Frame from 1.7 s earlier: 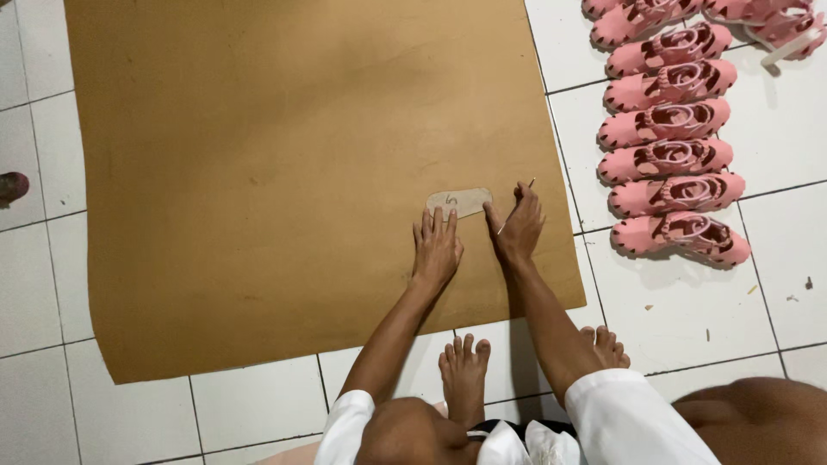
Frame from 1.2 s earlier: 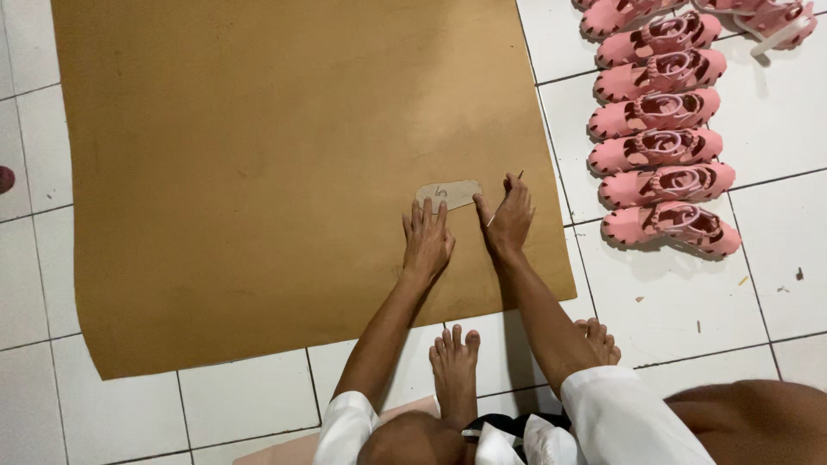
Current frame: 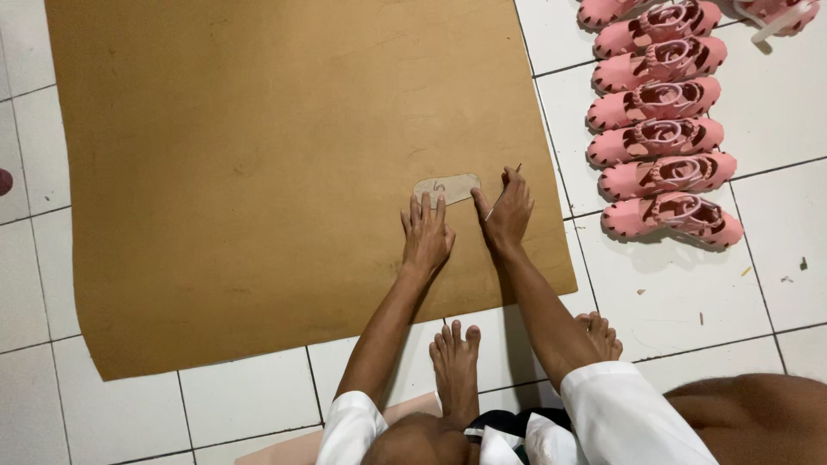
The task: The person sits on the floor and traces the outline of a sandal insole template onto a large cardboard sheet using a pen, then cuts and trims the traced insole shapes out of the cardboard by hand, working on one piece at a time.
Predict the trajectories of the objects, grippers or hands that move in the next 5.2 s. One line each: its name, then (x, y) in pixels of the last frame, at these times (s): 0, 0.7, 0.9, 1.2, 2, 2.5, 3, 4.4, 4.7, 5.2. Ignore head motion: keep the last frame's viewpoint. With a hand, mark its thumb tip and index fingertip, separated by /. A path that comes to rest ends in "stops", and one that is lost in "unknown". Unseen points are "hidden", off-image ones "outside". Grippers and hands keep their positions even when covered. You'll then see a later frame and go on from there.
thin pen: (504, 191) (503, 191) (504, 191) (525, 179) (449, 161) (519, 169) (521, 180) (441, 170) (465, 170) (489, 189)
left hand: (445, 227)/(439, 195) (458, 230)/(452, 191) (458, 230)/(452, 190) (456, 226)/(453, 190) (456, 220)/(453, 215) (457, 224)/(463, 191) (458, 226)/(462, 190) (456, 223)/(447, 217) (457, 215)/(461, 192) (451, 202)/(457, 192)
right hand: (473, 190)/(507, 168) (473, 191)/(506, 169) (472, 191)/(506, 169) (510, 176)/(520, 167) (437, 165)/(439, 160) (508, 164)/(502, 158) (505, 175)/(505, 170) (433, 170)/(434, 166) (460, 171)/(460, 165) (483, 189)/(485, 186)

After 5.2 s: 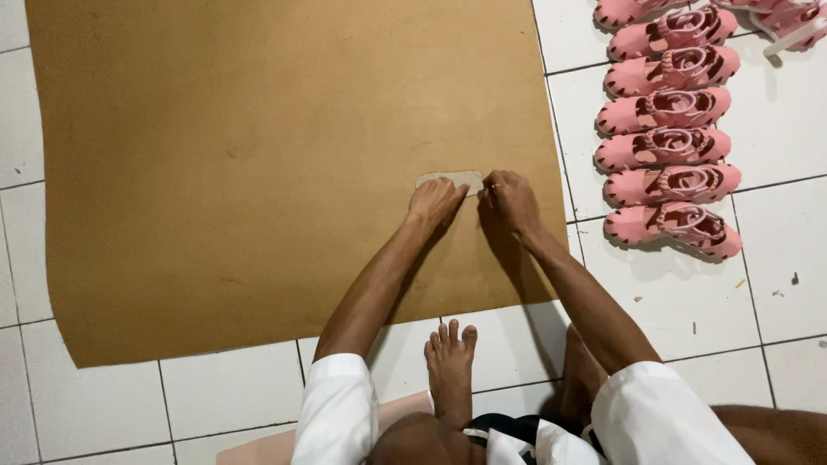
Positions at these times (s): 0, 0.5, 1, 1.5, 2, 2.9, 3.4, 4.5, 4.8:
grey cardboard insole template: (451, 181) (453, 184) (455, 185) (431, 184) (475, 178) (455, 179) (446, 214) (453, 214) (453, 216)
thin pen: (491, 187) (456, 201) (480, 185) (433, 188) (425, 186) (478, 161) (536, 201) (511, 204) (511, 207)
left hand: (451, 198)/(457, 188) (438, 194)/(433, 196) (442, 195)/(441, 197) (459, 210)/(450, 192) (454, 211)/(448, 192) (464, 197)/(451, 175) (459, 227)/(446, 221) (440, 250)/(434, 224) (440, 252)/(435, 225)
right hand: (485, 187)/(488, 183) (451, 205)/(455, 198) (464, 184)/(468, 182) (428, 197)/(426, 191) (425, 188)/(422, 186) (479, 161)/(475, 158) (530, 198)/(524, 191) (478, 216)/(513, 188) (480, 218)/(515, 189)

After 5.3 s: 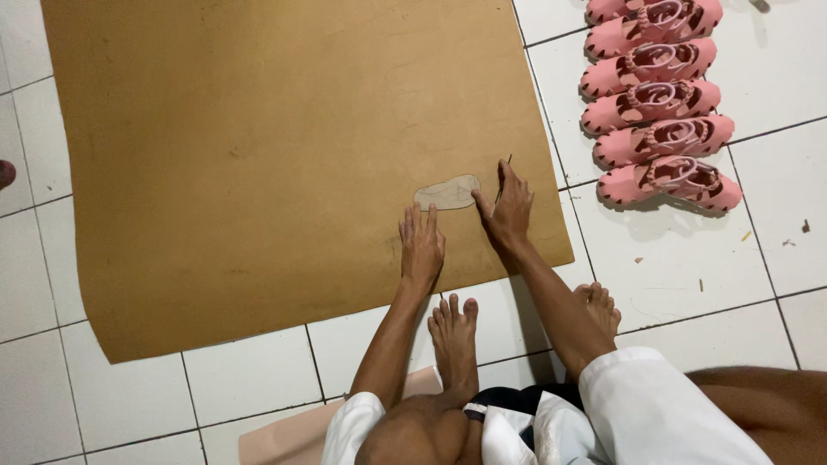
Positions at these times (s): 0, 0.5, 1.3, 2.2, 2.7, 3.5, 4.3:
grey cardboard insole template: (447, 194) (449, 193) (448, 194) (430, 194) (433, 195) (466, 190) (469, 190)
thin pen: (503, 180) (503, 180) (503, 180) (433, 172) (437, 171) (488, 194) (500, 175)
left hand: (438, 232)/(431, 205) (438, 231)/(431, 204) (442, 230)/(439, 199) (457, 220)/(446, 202) (459, 221)/(453, 213) (458, 202)/(458, 201) (454, 196)/(454, 198)
right hand: (473, 193)/(503, 163) (472, 193)/(504, 162) (472, 193)/(503, 161) (423, 173)/(424, 169) (436, 180)/(436, 170) (485, 198)/(487, 192) (483, 178)/(489, 176)

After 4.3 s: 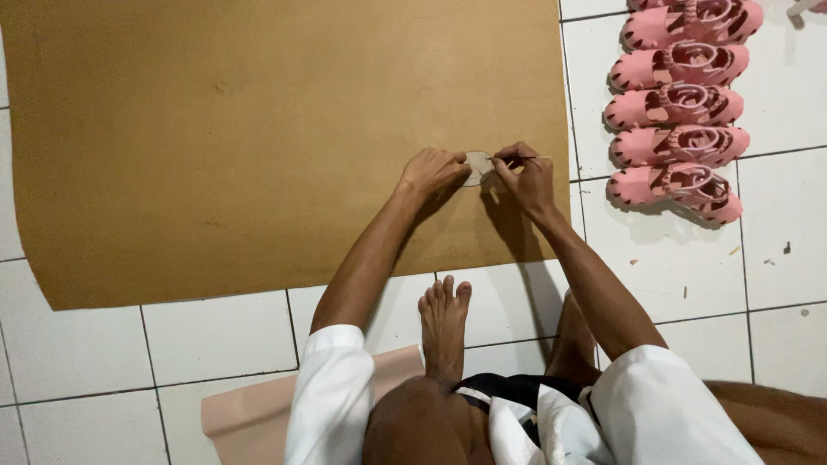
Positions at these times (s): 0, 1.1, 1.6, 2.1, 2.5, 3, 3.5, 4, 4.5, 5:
grey cardboard insole template: (474, 168) (467, 168) (470, 161) (457, 164) (437, 167) (435, 168) (480, 158) (431, 170) (454, 164) (451, 168)
thin pen: (513, 158) (488, 184) (453, 184) (514, 136) (445, 169) (437, 165) (422, 158) (436, 148) (535, 136) (511, 133)
left hand: (458, 173)/(457, 174) (445, 172)/(446, 175) (451, 169)/(456, 169) (475, 181)/(466, 169) (484, 202)/(474, 184) (485, 204)/(476, 186) (483, 206)/(476, 188) (484, 209)/(477, 191) (455, 204)/(460, 175) (424, 209)/(452, 173)
right hand: (494, 158)/(501, 157) (471, 187)/(475, 185) (446, 189)/(447, 186) (494, 136)/(497, 134) (444, 182)/(441, 176) (432, 177)/(432, 175) (417, 164)/(418, 157) (433, 156)/(433, 147) (515, 129)/(519, 127) (493, 131)/(496, 134)

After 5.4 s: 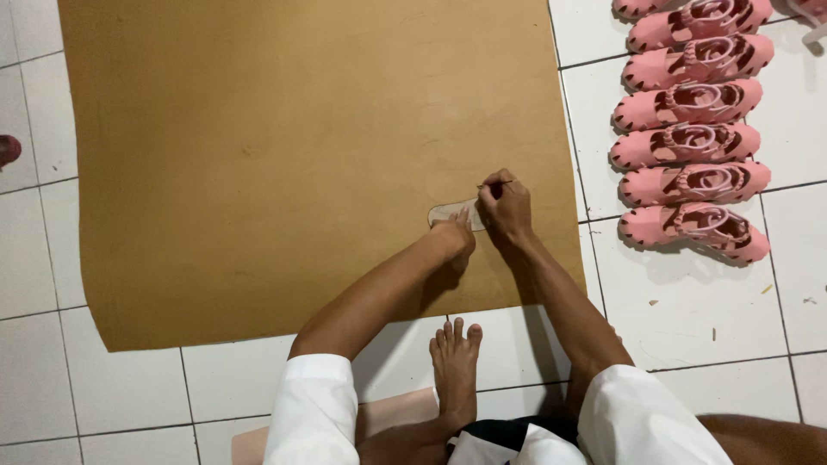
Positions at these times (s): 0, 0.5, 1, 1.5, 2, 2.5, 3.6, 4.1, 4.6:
grey cardboard insole template: (461, 214) (464, 213) (457, 213) (458, 214) (448, 212) (463, 212) (464, 210) (456, 232) (446, 255)
thin pen: (496, 183) (549, 193) (492, 186) (487, 183) (468, 178) (497, 166) (537, 195) (536, 227) (547, 233)
left hand: (456, 268)/(466, 224) (457, 270)/(467, 226) (453, 260)/(462, 218) (452, 260)/(462, 219) (460, 264)/(466, 224) (467, 250)/(471, 214) (462, 243)/(467, 213) (446, 252)/(445, 238) (439, 256)/(431, 245)
right hand: (484, 183)/(488, 183) (528, 185)/(532, 184) (483, 186)/(484, 183) (481, 189)/(484, 188) (453, 175)/(457, 173) (475, 163)/(479, 163) (518, 183)/(517, 181) (522, 203)/(517, 200) (533, 208)/(529, 201)

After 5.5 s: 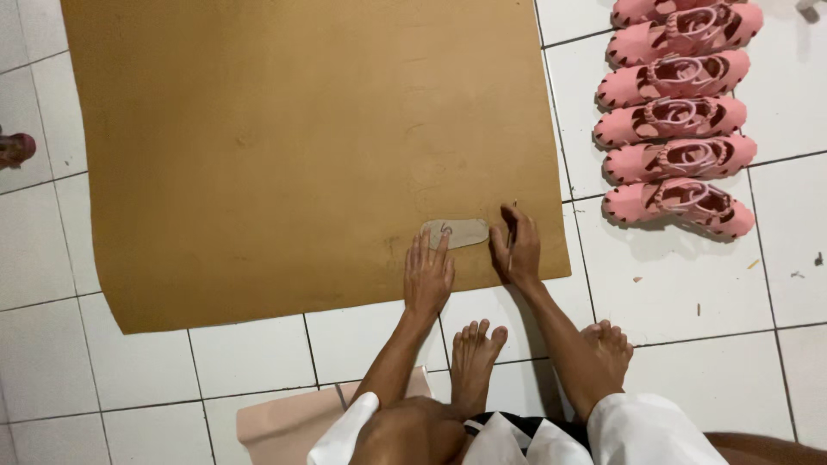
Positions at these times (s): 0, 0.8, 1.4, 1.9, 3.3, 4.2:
right hand: (493, 225)/(507, 205) (505, 221)/(511, 206) (483, 226)/(509, 203) (509, 216)/(523, 201) (484, 224)/(520, 200) (485, 225)/(516, 203)

